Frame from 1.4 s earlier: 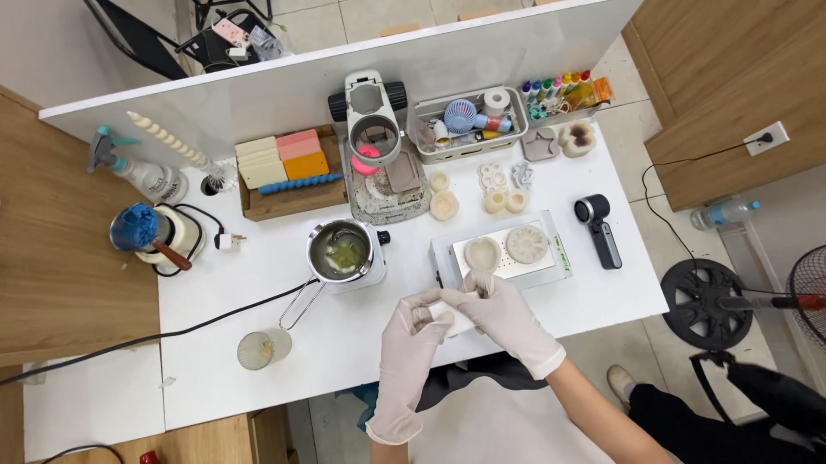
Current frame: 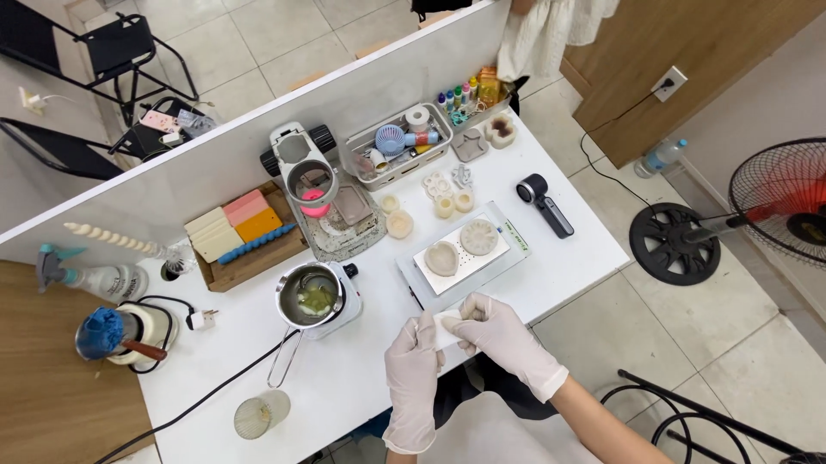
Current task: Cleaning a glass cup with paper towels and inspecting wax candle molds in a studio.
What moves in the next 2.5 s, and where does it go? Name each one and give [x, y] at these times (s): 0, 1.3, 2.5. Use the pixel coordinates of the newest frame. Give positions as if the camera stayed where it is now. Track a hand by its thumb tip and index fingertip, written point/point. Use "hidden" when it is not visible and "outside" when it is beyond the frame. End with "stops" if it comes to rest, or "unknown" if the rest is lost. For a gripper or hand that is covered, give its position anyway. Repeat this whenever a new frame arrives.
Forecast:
folded white paper towel: [447, 329] [451, 339] [450, 310]
left hand: [427, 318]/[440, 337] [438, 347]/[431, 355] [435, 362]/[428, 369]
right hand: [447, 320]/[462, 326] [458, 336]/[458, 341] [480, 314]/[485, 324]

